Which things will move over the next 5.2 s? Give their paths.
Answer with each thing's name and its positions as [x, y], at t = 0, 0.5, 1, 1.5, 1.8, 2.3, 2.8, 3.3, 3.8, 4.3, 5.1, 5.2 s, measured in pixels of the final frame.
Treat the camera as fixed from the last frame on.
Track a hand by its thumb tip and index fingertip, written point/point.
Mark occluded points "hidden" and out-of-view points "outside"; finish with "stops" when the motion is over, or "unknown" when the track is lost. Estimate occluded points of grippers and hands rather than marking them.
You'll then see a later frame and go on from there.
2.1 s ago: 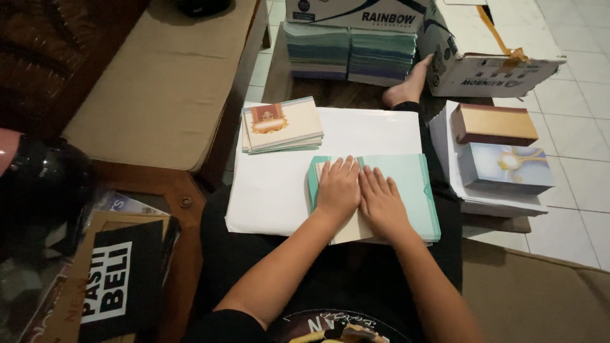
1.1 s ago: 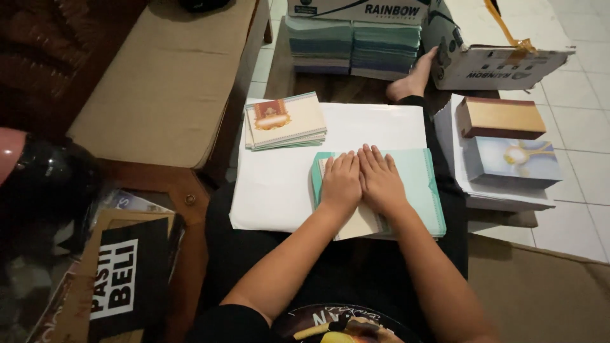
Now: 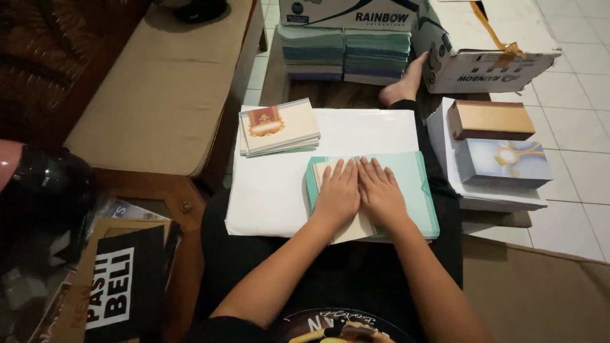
cream and teal invitation card with red ornament: [346, 200] [345, 199] [370, 180] [361, 166] [290, 115] [278, 126] stops
cream and teal invitation card with red ornament: [409, 189] [409, 189] [409, 189] [409, 189] [409, 189] [409, 189] [409, 189] [409, 189] [371, 194] [370, 194] [355, 190] [355, 190]
left hand: [355, 189]/[357, 168] [352, 249]/[358, 197] [344, 202]/[354, 194] [319, 188]/[320, 184] [268, 150]/[269, 148] [258, 149]/[252, 149] [374, 336]/[354, 325] [390, 286]/[385, 278] [377, 209]/[375, 185] [376, 210]/[377, 188] [361, 189]/[372, 189] [362, 193]/[372, 189]
right hand: [358, 187]/[356, 164] [360, 186]/[356, 164] [402, 176]/[402, 155] [398, 170]/[394, 163] [363, 188]/[357, 185] [361, 192]/[356, 186] [370, 203]/[363, 190] [391, 206]/[425, 181] [390, 208]/[431, 190] [420, 200]/[424, 179] [364, 222]/[362, 196] [365, 222]/[362, 194]

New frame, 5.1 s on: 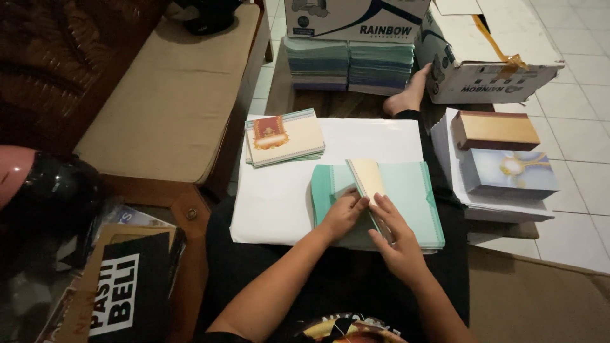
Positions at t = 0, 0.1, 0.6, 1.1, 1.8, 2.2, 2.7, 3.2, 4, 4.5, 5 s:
cream and teal invitation card with red ornament: [362, 198] [361, 198] [365, 198] [365, 201] [349, 206] [353, 208] stops
left hand: [367, 198]/[378, 198] [369, 202]/[378, 198] [371, 196]/[372, 205] [354, 194]/[363, 194] [357, 199]/[362, 183] [372, 203]/[379, 185] [375, 180]/[381, 163] [372, 179]/[375, 163] stops
right hand: [371, 231]/[369, 205] [371, 231]/[369, 203] [375, 228]/[375, 200] [427, 212]/[457, 190] [365, 224]/[372, 199] [368, 223]/[376, 198] [372, 213]/[377, 191] [374, 225]/[378, 200] [374, 216]/[378, 192] [374, 190]/[377, 169] [376, 226]/[381, 202]

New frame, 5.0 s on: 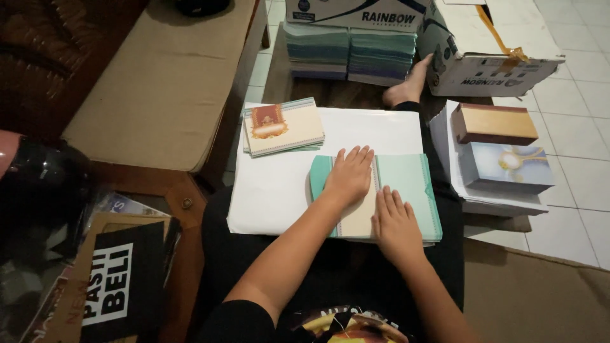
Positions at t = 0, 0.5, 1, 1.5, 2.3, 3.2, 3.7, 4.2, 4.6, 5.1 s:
cream and teal invitation card with red ornament: [355, 197] [355, 196] [355, 197] [382, 186] [350, 195] stops
left hand: [367, 169]/[372, 153] [365, 168]/[371, 154] [375, 182]/[390, 170] [360, 180]/[368, 167] [358, 183]/[363, 164] [360, 186]/[361, 163] stops
right hand: [373, 217]/[378, 193] [375, 224]/[383, 207] [380, 221]/[383, 213] [438, 201]/[458, 189] [384, 203]/[377, 195] [386, 227]/[372, 198] [379, 186]/[365, 160] [381, 214]/[368, 188] [373, 198]/[365, 172] [379, 202]/[365, 176]

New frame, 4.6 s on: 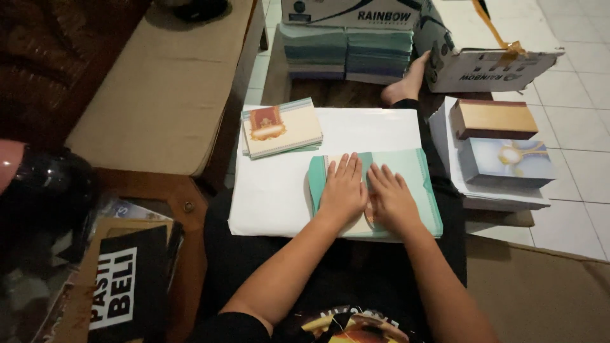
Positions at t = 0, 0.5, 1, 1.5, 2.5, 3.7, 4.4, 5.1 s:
left hand: [363, 185]/[360, 161] [362, 186]/[360, 161] [363, 188]/[358, 162] [353, 187]/[361, 168] [367, 191]/[375, 181] [361, 185]/[364, 166] [361, 185]/[367, 161] [376, 166]/[375, 148]
right hand: [373, 197]/[365, 172] [379, 201]/[365, 176] [380, 208]/[370, 185] [388, 210]/[393, 179] [376, 206]/[376, 186] [365, 179]/[367, 157] [367, 178]/[368, 156] [379, 214]/[380, 189]

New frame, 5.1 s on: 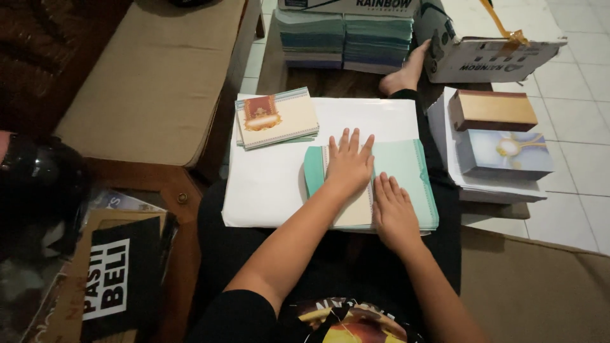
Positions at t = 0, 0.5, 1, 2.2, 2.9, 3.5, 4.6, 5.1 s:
cream and teal invitation card with red ornament: [351, 187] [351, 186] [348, 186] [352, 185] [350, 184] [345, 184] [289, 126] [289, 126]
left hand: [372, 157]/[372, 138] [368, 164]/[369, 142] [376, 223]/[377, 197] [366, 229]/[381, 217] [367, 224]/[378, 214] [348, 215]/[372, 191] [368, 168]/[373, 148] [382, 199]/[390, 181]
right hand: [374, 206]/[376, 180] [373, 168]/[375, 146] [373, 156]/[378, 135] [375, 153]/[381, 140] [375, 152]/[377, 141] [392, 151]/[381, 145] [352, 149]/[350, 146] [381, 155]/[376, 153]

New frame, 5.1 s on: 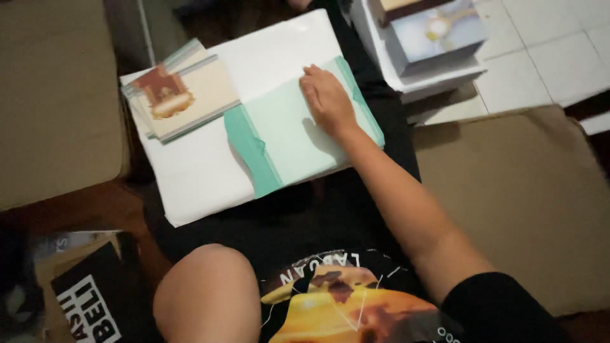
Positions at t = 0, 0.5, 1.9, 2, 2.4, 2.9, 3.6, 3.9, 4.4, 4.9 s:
cream and teal invitation card: [300, 129] [300, 129] [300, 129] [300, 129] [300, 118] [283, 127] [279, 136] [286, 135] stops
left hand: [290, 151]/[289, 129] [315, 175]/[319, 152] [316, 124]/[309, 98] [316, 126]/[310, 99] [313, 121]/[314, 110] [295, 118]/[309, 121] [286, 121]/[277, 94] [309, 124]/[309, 100] [303, 104]/[304, 79] [302, 103]/[300, 79]
right hand: [305, 84]/[302, 82] [312, 72]/[303, 68] [349, 144]/[371, 101] [367, 125]/[382, 101] [348, 149]/[352, 119] [327, 161]/[312, 137] [335, 152]/[318, 137] [333, 140]/[313, 118] [340, 147]/[319, 124] [324, 117]/[306, 90]

